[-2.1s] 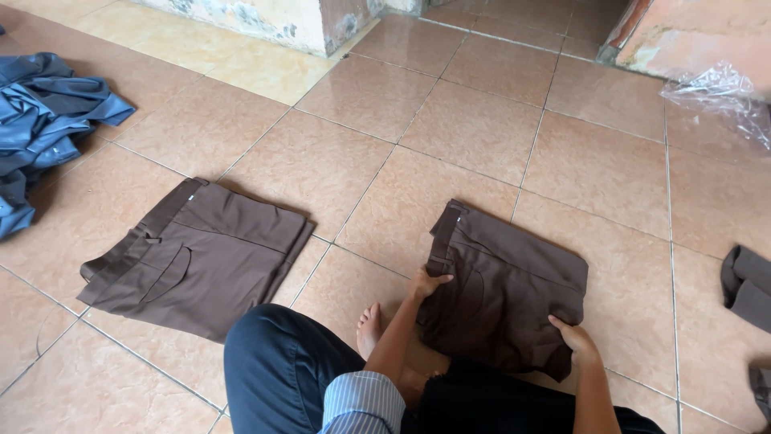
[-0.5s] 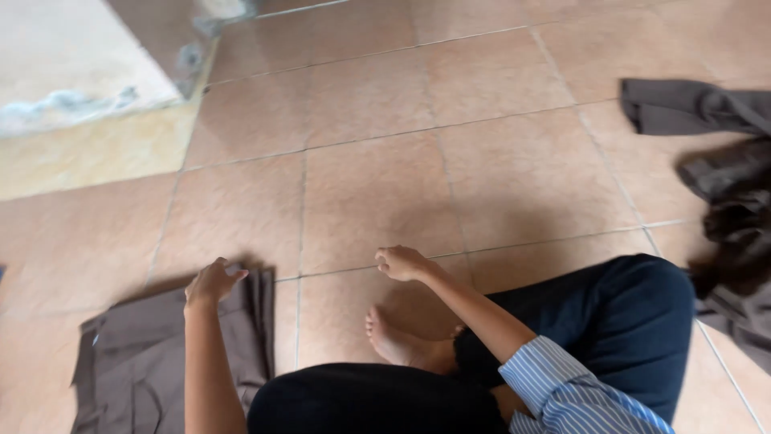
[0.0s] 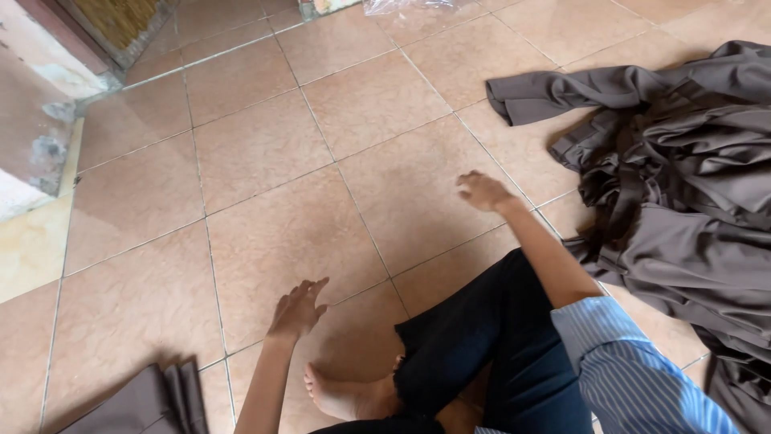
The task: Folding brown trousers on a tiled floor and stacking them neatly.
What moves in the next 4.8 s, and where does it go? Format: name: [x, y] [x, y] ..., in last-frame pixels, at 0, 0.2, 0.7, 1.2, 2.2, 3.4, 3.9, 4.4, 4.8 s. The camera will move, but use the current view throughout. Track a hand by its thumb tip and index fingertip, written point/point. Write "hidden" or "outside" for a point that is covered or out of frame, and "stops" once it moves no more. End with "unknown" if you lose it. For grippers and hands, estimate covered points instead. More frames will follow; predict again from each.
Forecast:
brown trousers: [705, 157] [705, 157] [697, 110] [556, 156] [384, 262] [392, 264] [363, 273] [316, 295] [285, 332]
left hand: [321, 305]/[321, 282] [323, 320]/[323, 295] [303, 316]/[297, 298] [302, 314]/[292, 293] [304, 318]/[290, 283] [321, 309]/[316, 291] [320, 292]/[327, 274] [194, 289]/[200, 289] [123, 336]/[124, 332]
right hand: [463, 197]/[459, 193] [581, 162]/[586, 133] [696, 126]/[703, 117] [422, 162]/[407, 155] [393, 274]/[398, 262] [376, 267]/[381, 260] [340, 273]/[332, 275] [353, 264]/[338, 247] [361, 308]/[372, 296]

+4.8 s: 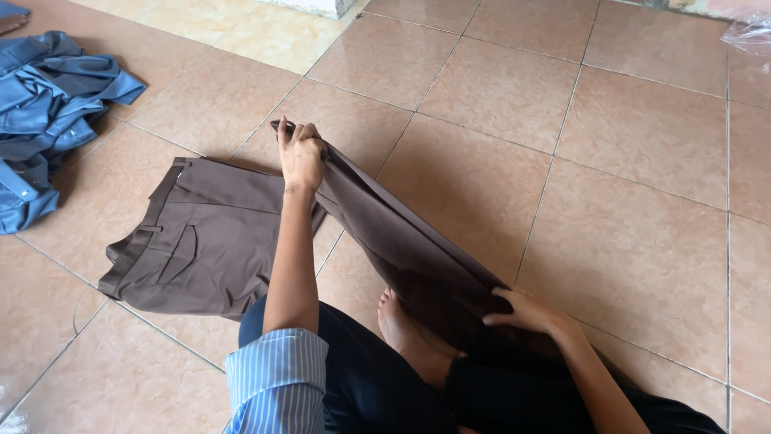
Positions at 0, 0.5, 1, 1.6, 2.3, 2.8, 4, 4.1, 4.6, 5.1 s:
brown trousers: [416, 259] [477, 246] [465, 234] [514, 196] [496, 227] [483, 219] [532, 248] [538, 251] [539, 256] [544, 257]
left hand: [322, 154]/[325, 152] [301, 147]/[313, 139] [250, 144]/[260, 129] [294, 127]/[312, 122] [342, 220]/[337, 218] [389, 247]/[405, 226] [365, 247]/[386, 225] [366, 240]/[381, 223] [336, 211]/[304, 211] [343, 216]/[329, 211]
right hand: [485, 305]/[496, 302] [576, 257]/[588, 274] [610, 251]/[610, 248] [762, 296]/[755, 288] [648, 322]/[660, 323] [647, 295]/[659, 309] [762, 392]/outside [768, 394]/outside [690, 308]/[729, 304] [654, 308]/[684, 306]

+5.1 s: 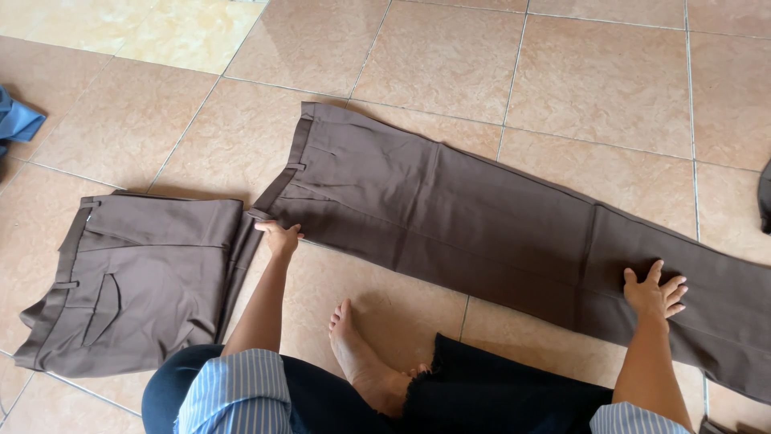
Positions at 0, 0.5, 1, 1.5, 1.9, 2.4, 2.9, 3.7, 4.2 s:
brown trousers: [512, 237] [499, 239] [493, 238] [497, 242] [492, 239] [493, 238] [497, 239] [488, 234] [489, 234]
left hand: [295, 226]/[278, 223] [277, 224]/[263, 234] [481, 300]/[478, 258] [489, 299]/[482, 261] [481, 292]/[471, 257] [479, 291]/[469, 257] [477, 289]/[471, 258] stops
right hand: [630, 273]/[661, 265] [634, 271]/[661, 265] [503, 242]/[505, 217] [583, 216]/[591, 197] [607, 223]/[608, 217] [615, 215]/[619, 211] [623, 246]/[625, 223] [734, 309]/[761, 299] [762, 330]/outside

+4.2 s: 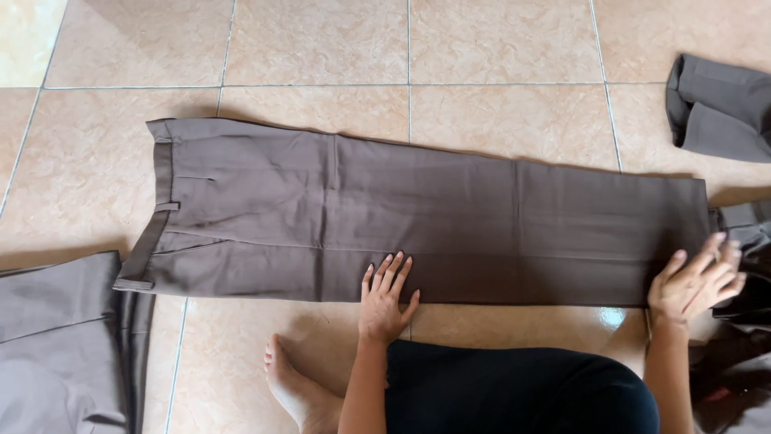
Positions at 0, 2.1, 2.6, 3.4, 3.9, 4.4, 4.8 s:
brown trousers: [416, 223] hidden [381, 205] [323, 218] [310, 226] [341, 204] [343, 201]
left hand: [417, 291]/[407, 257] [232, 292]/[184, 300] [229, 294]/[179, 303] stops

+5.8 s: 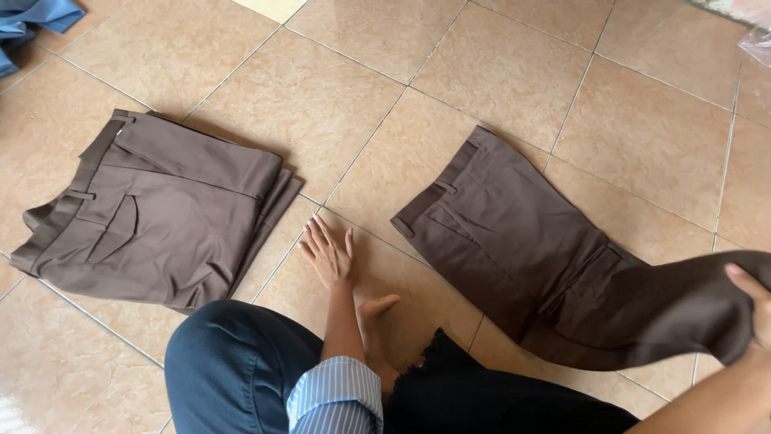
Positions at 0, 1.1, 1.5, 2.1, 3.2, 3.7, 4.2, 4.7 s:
brown trousers: hidden [505, 223] [503, 239] [487, 244] [489, 275] [506, 282] [474, 259] [159, 184]
left hand: [354, 230]/[317, 215] [355, 227]/[319, 213] [408, 196]/[395, 185] [411, 232]/[401, 227] [404, 219]/[409, 224] [438, 263]/[423, 248] [394, 185]/[403, 166] [75, 125]/[38, 81]

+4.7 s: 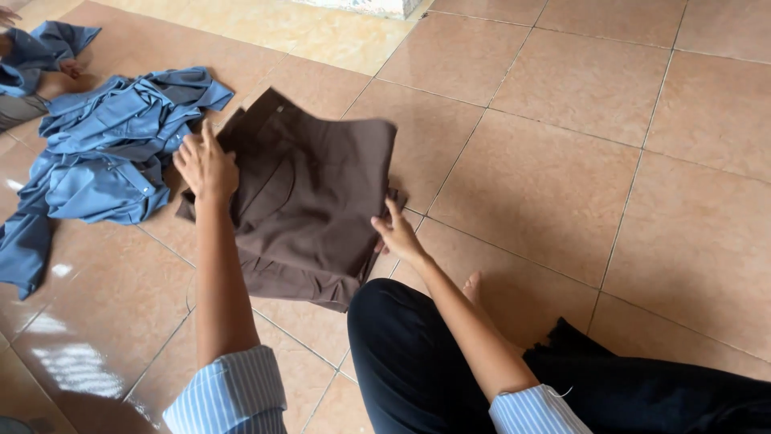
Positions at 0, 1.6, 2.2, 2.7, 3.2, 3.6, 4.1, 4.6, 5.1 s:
brown trousers: [307, 187] [416, 194] stops
brown trousers: hidden outside outside outside outside [753, 313] [733, 321] [727, 319] [750, 316]
right hand: [382, 219]/[392, 198] [615, 353]/[605, 341] outside outside [590, 276]/[593, 269] [656, 261]/[664, 267] [629, 287]/[634, 313] [615, 283]/[621, 279] [646, 257]/[645, 253]

